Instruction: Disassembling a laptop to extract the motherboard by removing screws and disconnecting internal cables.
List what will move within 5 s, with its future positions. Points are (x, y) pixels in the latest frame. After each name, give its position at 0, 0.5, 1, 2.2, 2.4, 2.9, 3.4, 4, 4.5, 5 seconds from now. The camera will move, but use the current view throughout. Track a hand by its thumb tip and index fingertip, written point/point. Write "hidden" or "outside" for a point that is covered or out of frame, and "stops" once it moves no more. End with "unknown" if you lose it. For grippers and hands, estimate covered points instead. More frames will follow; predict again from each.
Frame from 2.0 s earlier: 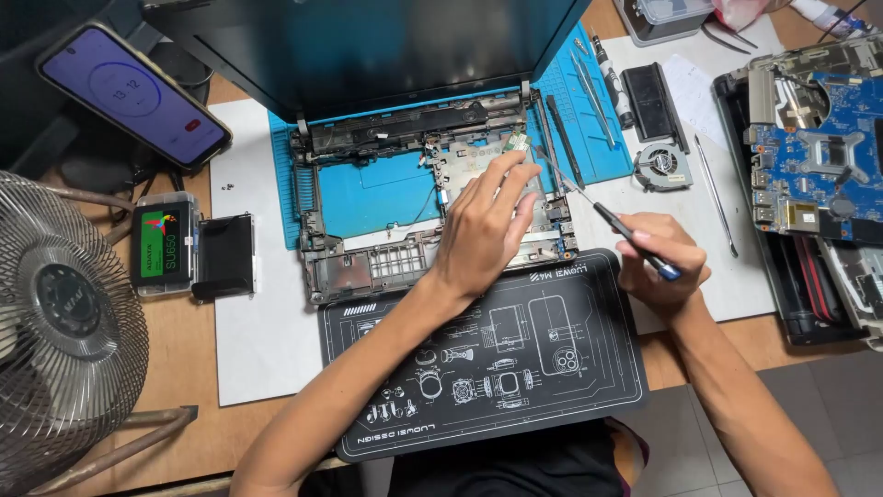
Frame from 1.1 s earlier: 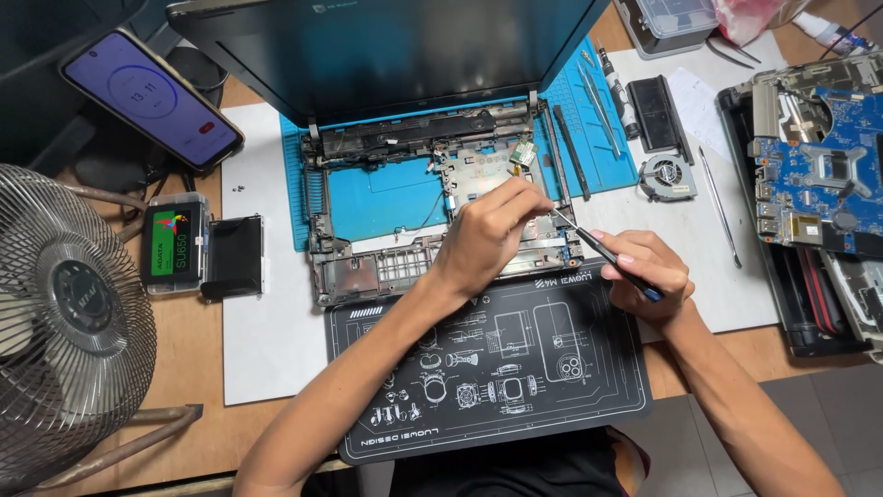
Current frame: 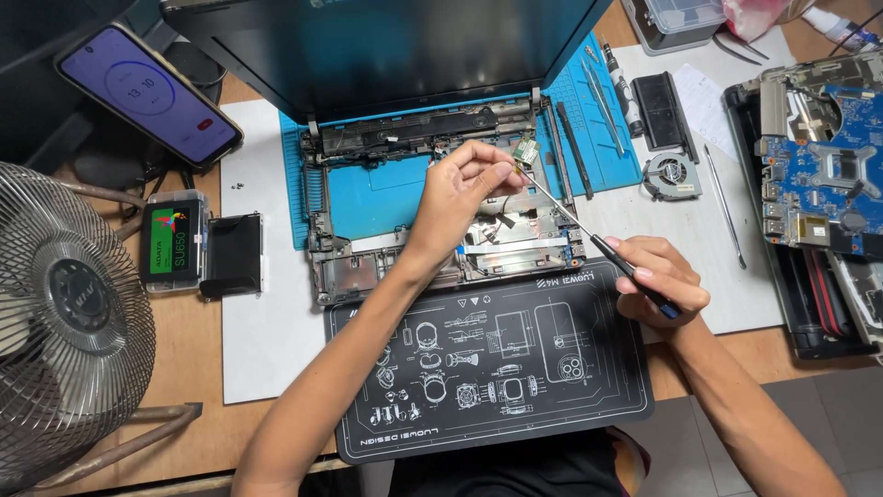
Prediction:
black screwdriver with blue cap: (596, 242) (593, 245) (602, 239) (693, 203) (694, 205) (695, 209) (703, 216) (703, 225) (662, 233) (646, 219)
left hand: (511, 161)/(514, 155) (508, 161)/(512, 162) (509, 165)/(514, 165) (506, 159)/(496, 122) (529, 187)/(532, 167) (551, 267)/(555, 238) (557, 315)/(583, 256) (560, 323)/(585, 253) stops
right hand: (618, 287)/(629, 276) (612, 290)/(623, 279) (627, 280)/(647, 266) (728, 193)/(807, 212) (727, 197)/(809, 215) (732, 202)/(809, 216) (738, 208)/(811, 222) (737, 214)/(814, 223) (694, 228)/(749, 239) (627, 223)/(699, 212)

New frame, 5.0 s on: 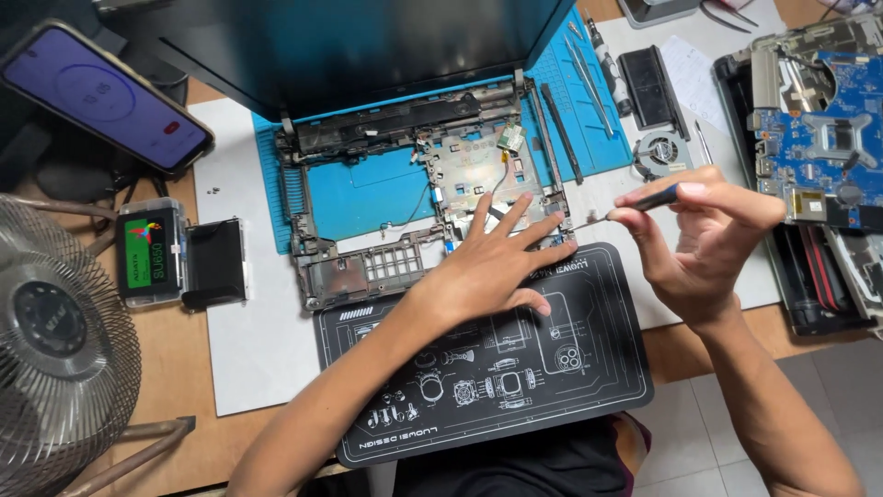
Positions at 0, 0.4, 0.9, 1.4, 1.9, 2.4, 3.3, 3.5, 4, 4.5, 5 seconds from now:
black screwdriver with blue cap: (637, 206) (602, 215) (601, 218) (606, 224) (653, 198) (688, 93) (584, 121) (579, 123) (571, 127) stops
left hand: (550, 316)/(578, 242) (550, 315)/(577, 242) (550, 313)/(577, 242) (549, 312)/(575, 243) (550, 311)/(577, 243) (538, 279)/(559, 249) (507, 257)/(542, 250) (516, 257)/(546, 250) (515, 252)/(547, 242) stops
right hand: (618, 211)/(693, 197) (647, 202)/(688, 184) (651, 196)/(698, 185) (639, 212)/(699, 197) (712, 161)/(724, 155) (717, 125)/(729, 95) (596, 137)/(596, 113) (594, 141)/(594, 122) (590, 144)/(593, 125) (583, 139)/(576, 124) (589, 142)/(572, 137)

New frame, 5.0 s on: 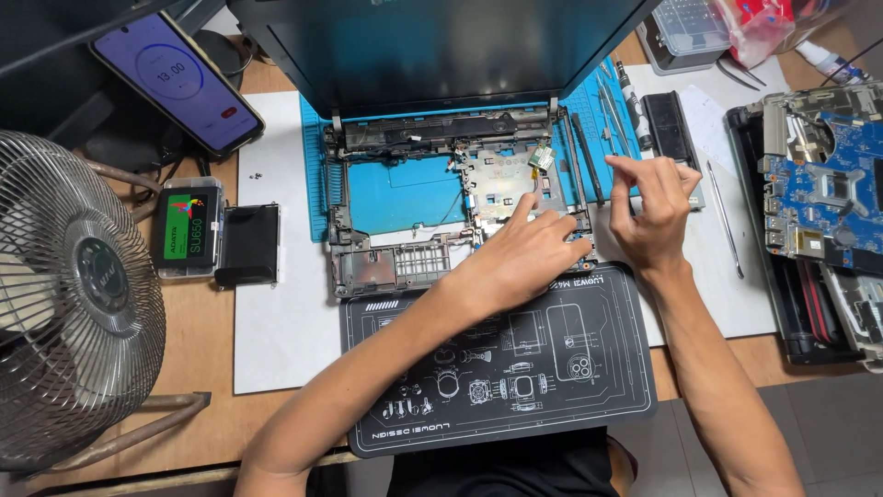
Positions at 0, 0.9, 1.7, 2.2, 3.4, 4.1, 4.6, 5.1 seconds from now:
blue laptop motherboard: (839, 188) (839, 188) (839, 188) (839, 188) (839, 188) (839, 188) (839, 188) (837, 158)
black display cable: (388, 148) (388, 148) (388, 148) (397, 140) (378, 122) (405, 127) stops
left hand: (545, 264)/(576, 250) (485, 183)/(519, 181) (491, 207)/(502, 197) (385, 134)/(392, 139) (353, 140)/(352, 146) (391, 136)/(388, 141) (671, 188)/(655, 192) (776, 183)/(753, 163)
right hand: (620, 166)/(606, 159) (629, 172)/(614, 164) (546, 217)/(543, 205) (551, 212)/(547, 203) (547, 213)/(544, 207) (553, 212)/(552, 210) (752, 171)/(763, 152) outside

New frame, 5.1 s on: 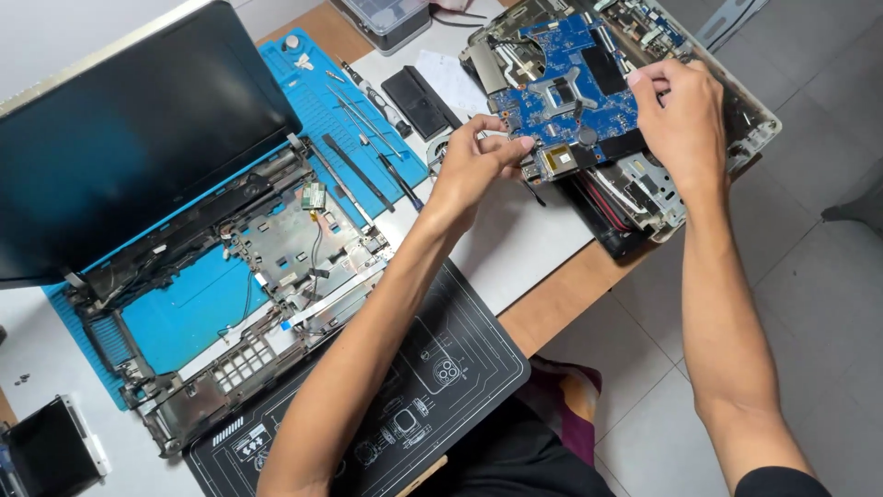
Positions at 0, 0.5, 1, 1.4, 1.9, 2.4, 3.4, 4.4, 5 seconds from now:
blue laptop motherboard: (568, 97) (595, 88) (546, 105) (452, 198) (338, 282) (319, 312) (254, 320) (231, 312) (232, 310)
black display cable: (135, 273) (135, 273) (135, 273) (135, 273) (135, 273) (140, 287) (179, 240) (142, 246) (130, 241)
left hand: (530, 141)/(513, 126) (542, 136)/(527, 121) (483, 169)/(466, 155) (368, 280)/(360, 255) (91, 284)/(192, 265) (144, 306)/(146, 272) (160, 261)/(155, 248) (131, 265)/(125, 271) (125, 265)/(121, 270)
right hand: (637, 74)/(635, 80) (662, 61)/(658, 63) (615, 76)/(622, 74) (531, 187)/(524, 163) (379, 262)/(377, 237) (349, 276)/(340, 269) (291, 293)/(296, 283) (264, 291)/(273, 277) (265, 287)/(272, 275)

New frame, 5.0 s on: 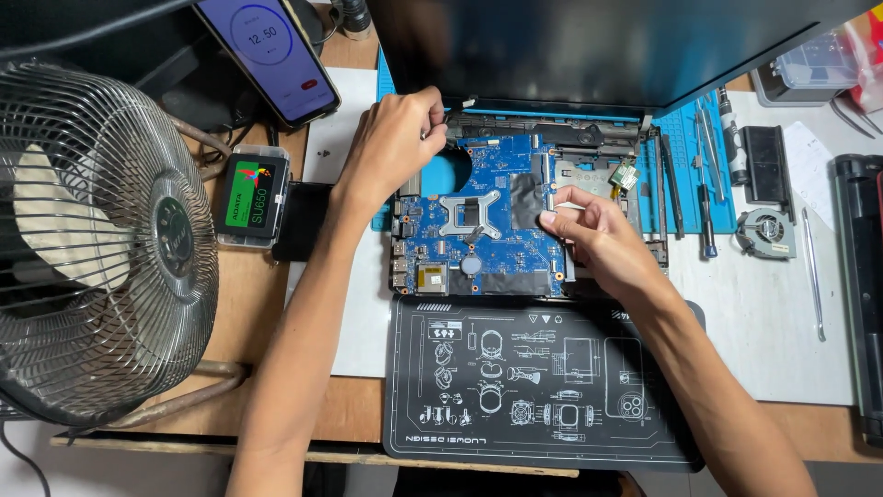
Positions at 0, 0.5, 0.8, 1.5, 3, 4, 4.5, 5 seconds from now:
black display cable: (453, 110) (441, 102) (445, 108) (438, 98) (468, 138) stops
left hand: (437, 127)/(433, 130) (430, 123)/(425, 126) (435, 128)/(430, 130) (429, 123)/(422, 125) (508, 219)/(560, 225) stops
right hand: (540, 219)/(549, 213) (537, 225)/(543, 213) (544, 216)/(538, 198) (542, 216)/(545, 194) (573, 210)/(546, 195) (579, 282)/(588, 269) (592, 280)/(584, 265) (590, 289)/(580, 271)

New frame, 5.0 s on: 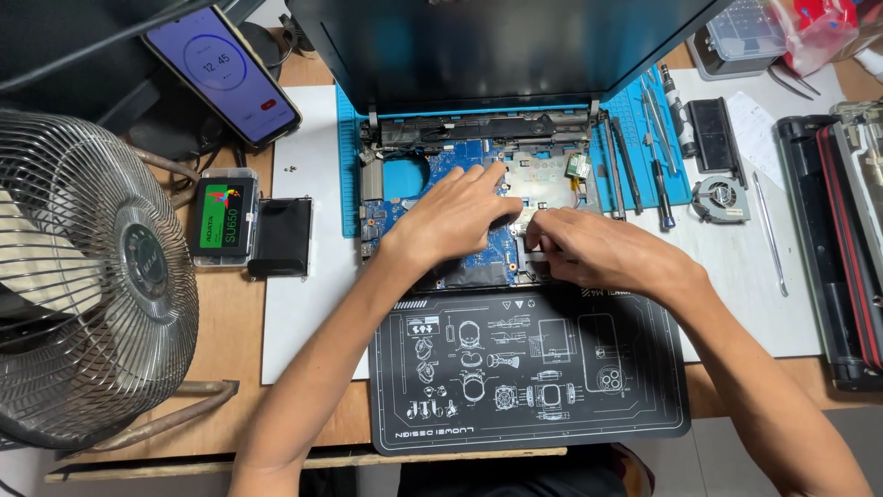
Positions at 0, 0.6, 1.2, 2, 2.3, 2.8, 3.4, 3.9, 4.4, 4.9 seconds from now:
black display cable: (425, 137) (425, 137) (425, 137) (425, 137) (425, 137) (425, 137) (425, 137) (438, 135) (402, 138) hidden
white ribbon cable with blue tip: (538, 257) (549, 264) (548, 261) (547, 258) (565, 257) (558, 257) (553, 255) (539, 257) stops
small green board with gray cable: (578, 167) (573, 167) (569, 167) (579, 187) (583, 185) (580, 172) (580, 172) (580, 172) (580, 172) hidden
left hand: (474, 204)/(520, 213) (471, 208)/(519, 216) (472, 207)/(520, 213) (472, 207)/(519, 213) (474, 218)/(506, 213) (477, 225)/(508, 213) (475, 216)/(510, 215) (426, 141)/(442, 139) (390, 153)/(392, 148) (376, 122)/(382, 127)
right hand: (556, 267)/(545, 252) (578, 271)/(572, 262) (548, 255)/(560, 255) (582, 278)/(577, 261) (591, 280)/(584, 246) (568, 273)/(559, 252) (561, 270)/(553, 249) (561, 274)/(549, 245) (519, 232)/(518, 225) (475, 176)/(478, 173)

